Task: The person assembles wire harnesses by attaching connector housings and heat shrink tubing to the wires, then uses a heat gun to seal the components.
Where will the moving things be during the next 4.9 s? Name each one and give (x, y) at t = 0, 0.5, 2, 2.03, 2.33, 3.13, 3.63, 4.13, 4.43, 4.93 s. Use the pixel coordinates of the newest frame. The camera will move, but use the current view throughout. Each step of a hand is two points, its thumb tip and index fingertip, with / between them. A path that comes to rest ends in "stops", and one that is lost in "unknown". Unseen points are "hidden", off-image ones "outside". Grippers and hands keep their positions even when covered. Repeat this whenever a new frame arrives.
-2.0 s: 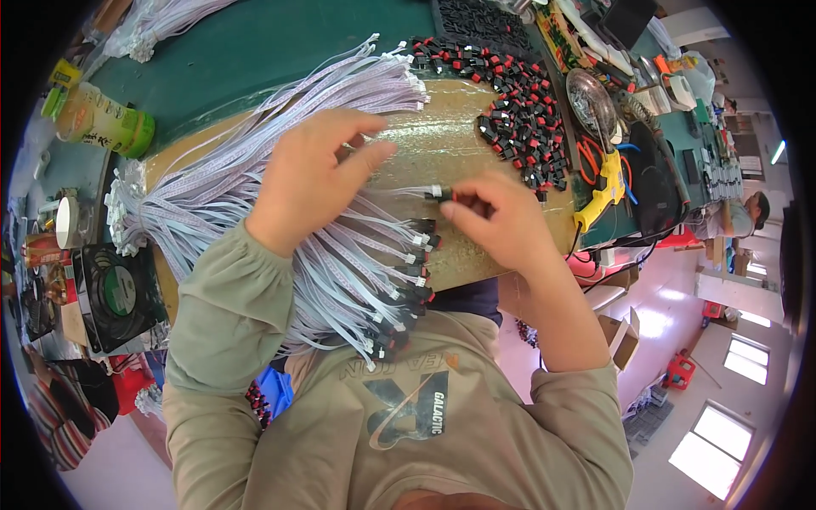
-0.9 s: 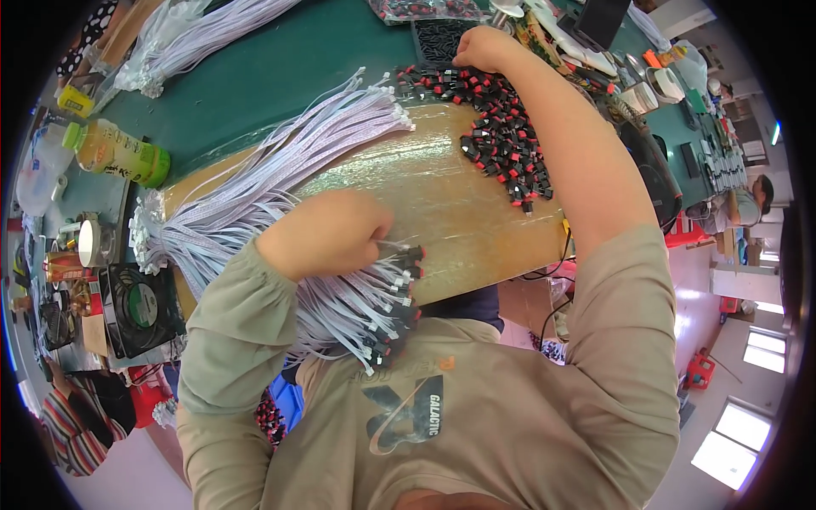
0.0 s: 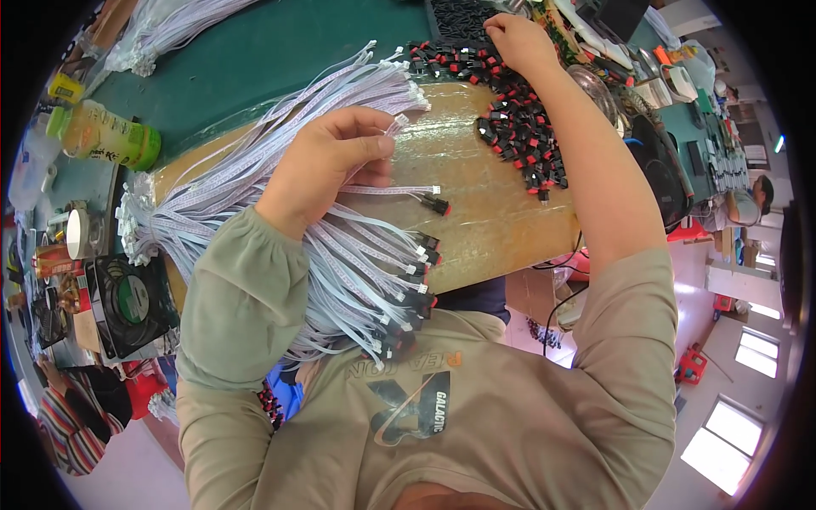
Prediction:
black heat shrink tube: hidden hidden (415, 144) (414, 144) (422, 125) (407, 142) (400, 123) stops
right hand: (489, 26)/(489, 20) (451, 85)/(443, 81) (415, 131)/(411, 136) (415, 131)/(411, 136) (432, 126)/(426, 119) (419, 131)/(413, 119) (418, 138)/(416, 131) (418, 139)/(422, 131) (435, 114)/(427, 102) (418, 125)/(410, 99)

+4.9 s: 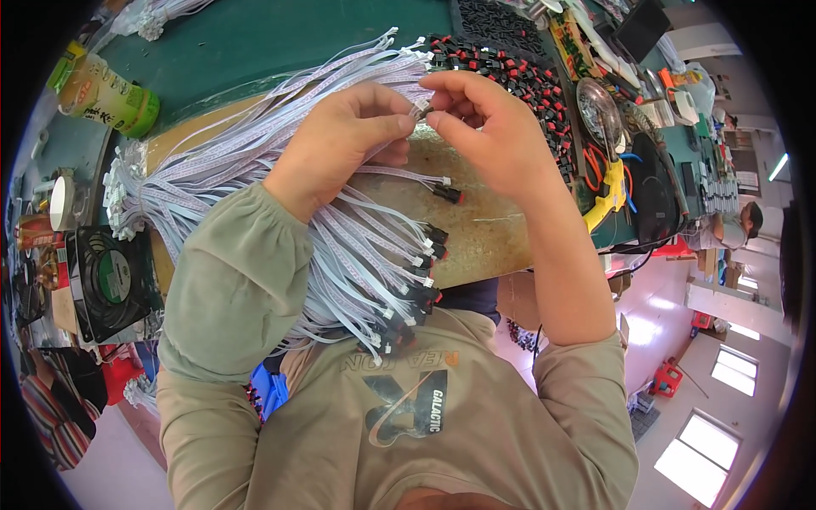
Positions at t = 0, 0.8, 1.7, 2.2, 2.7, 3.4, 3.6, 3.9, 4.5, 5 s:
white ribbon cable with plug: (414, 111) (414, 117) (412, 132) (411, 131) (403, 115) (397, 117) (402, 114) stops
black and red push switch: hidden hidden hidden hidden hidden (483, 112) (474, 117) (467, 125) (447, 126) (443, 127)
left hand: (411, 119)/(407, 114) (420, 141)/(418, 119) (418, 150)/(418, 127) (413, 143)/(408, 139) (412, 131)/(415, 129) (409, 135)/(411, 128) (410, 131)/(412, 125) (410, 125)/(410, 127) stops
right hand: (440, 115)/(434, 88) (442, 119)/(436, 112) (435, 143)/(428, 134) (460, 95)/(451, 83) (453, 73)/(450, 60) (492, 121)/(482, 99) (485, 127)/(472, 100) (482, 130)/(458, 112) (453, 134)/(450, 115) (445, 139)/(446, 119)

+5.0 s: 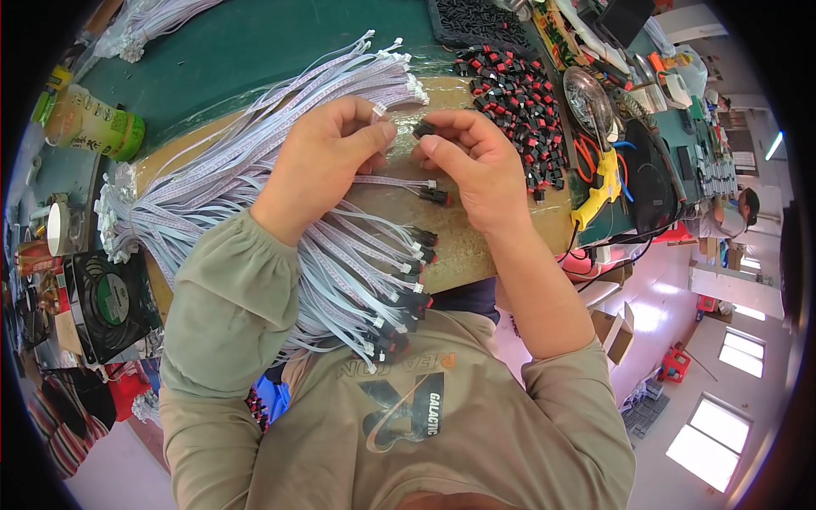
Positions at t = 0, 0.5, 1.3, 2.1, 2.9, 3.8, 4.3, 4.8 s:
yellow soldering gun: (607, 175) (607, 175) (607, 175) (607, 175) (608, 172) (532, 217) (526, 214) (524, 212)
white ribbon cable with plug: (376, 115) (382, 118) (375, 118) (366, 118) (353, 111) (355, 152) stops
black and red push switch: (425, 129) (424, 125) (412, 124) (400, 122) (388, 114) (389, 111) stops
left hand: (390, 127)/(389, 130) (395, 131)/(391, 131) (388, 123)/(384, 132) (379, 123)/(374, 132) (370, 117)/(367, 125) (373, 116)/(375, 124) stops
right hand: (427, 141)/(427, 120) (428, 139)/(425, 118) (425, 134)/(414, 109) (439, 136)/(434, 97) (598, 192)/(597, 209) (505, 274)/(500, 209) (499, 266)/(493, 225) (498, 270)/(494, 222)

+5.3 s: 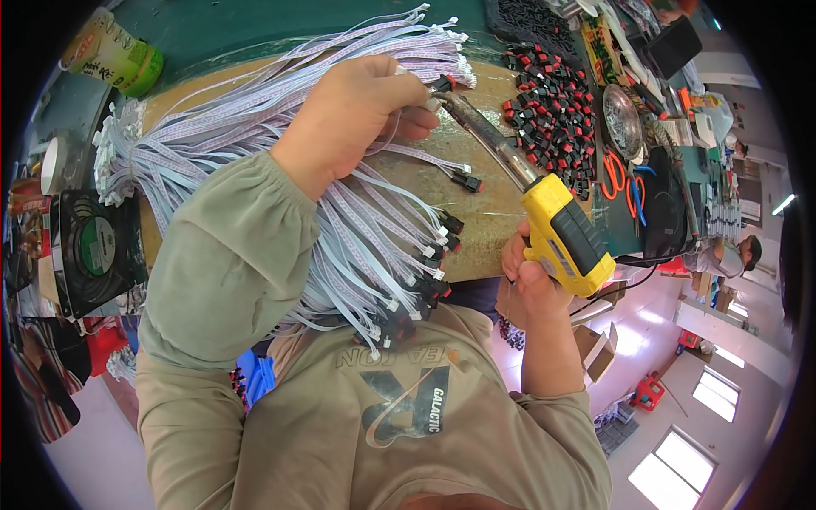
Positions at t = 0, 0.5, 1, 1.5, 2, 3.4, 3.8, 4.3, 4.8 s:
yellow soldering gun: (557, 221) (555, 218) (587, 232) (641, 208) (625, 201) stops
white ribbon cable with plug: (398, 121) (396, 121) (398, 118) (391, 75) (402, 78) (410, 102) (434, 99) (431, 111) (415, 117)
black and red push switch: (442, 84) (442, 83) (443, 83) (449, 85) (464, 91) (466, 111) (480, 112) (474, 117) (471, 128)
left hand: (424, 89)/(420, 95) (425, 88)/(419, 95) (426, 88)/(420, 97) (415, 86)/(413, 98) (427, 89)/(424, 99) (437, 130)/(432, 121) (442, 126)/(430, 116) (441, 128)/(435, 116) (442, 131)/(435, 124)
right hand: (520, 271)/(520, 220) (513, 266)/(517, 229) (556, 282)/(549, 210) (644, 223)/(626, 214) (622, 217)/(619, 242) (474, 119)/(467, 97) (485, 120)/(482, 99) (480, 126)/(477, 103) (472, 138)/(470, 116)

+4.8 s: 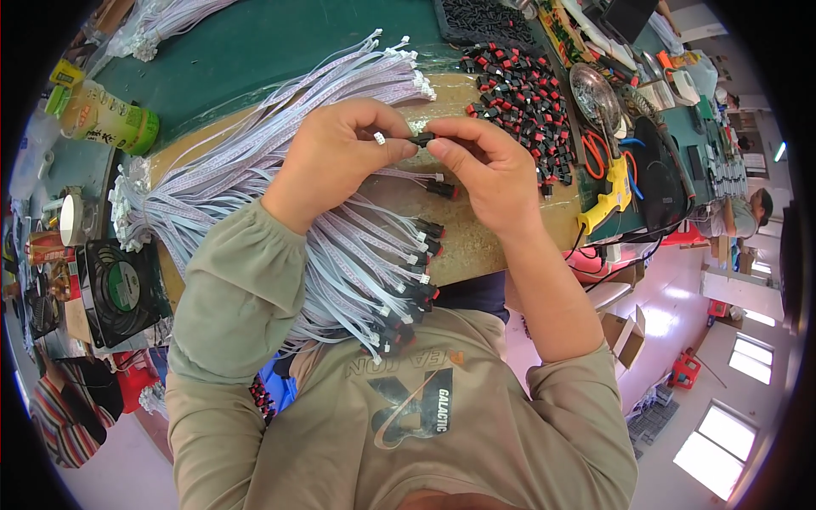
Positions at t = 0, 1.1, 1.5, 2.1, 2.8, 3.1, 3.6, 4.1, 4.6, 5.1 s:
white ribbon cable with plug: (380, 139) (406, 195) (414, 189) stops
white ribbon cable with plug: hidden hidden (432, 137) (422, 131) (408, 124) (407, 118) (402, 118) (404, 114) stops
black and red push switch: (426, 139) (440, 215) (444, 199) stops
left hand: (408, 147)/(401, 142) (363, 117)/(366, 110) (417, 143)/(418, 128) (417, 152)/(409, 149) (403, 133)/(402, 130) (400, 130)/(400, 125) (396, 121)/(397, 119) (401, 119)/(400, 119) stops
right hand: (436, 148)/(432, 128) (442, 232)/(439, 203) (453, 166)/(453, 152) (414, 121)/(416, 115) (480, 37)/(484, 26) (482, 26)/(482, 23) (454, 65)/(454, 56) (449, 118)/(450, 107) (436, 126)/(440, 120) (454, 101)/(444, 89)

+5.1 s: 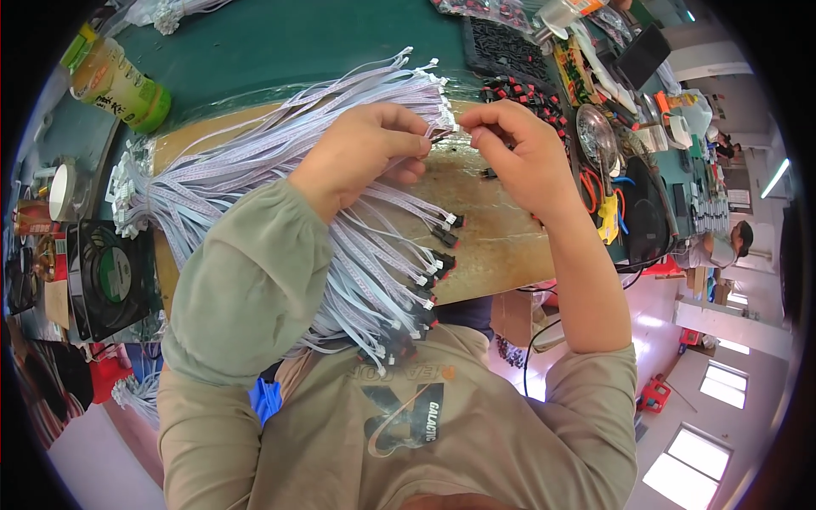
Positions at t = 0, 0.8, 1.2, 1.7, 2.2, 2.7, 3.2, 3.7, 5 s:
left hand: (428, 143)/(426, 136) (416, 141)/(414, 136) (422, 139)/(419, 136) (418, 140)/(415, 136) (420, 140)/(417, 137) (419, 141)/(417, 137) (419, 141)/(417, 136) (437, 158)/(432, 151) (425, 141)/(424, 140)
right hand: (478, 132)/(470, 119) (467, 147)/(464, 134) (468, 124)/(464, 119) (457, 126)/(454, 120) (454, 125)/(452, 121) (454, 126)/(449, 119) (442, 131)/(435, 127) (453, 154)/(447, 148) (479, 104)/(480, 94)

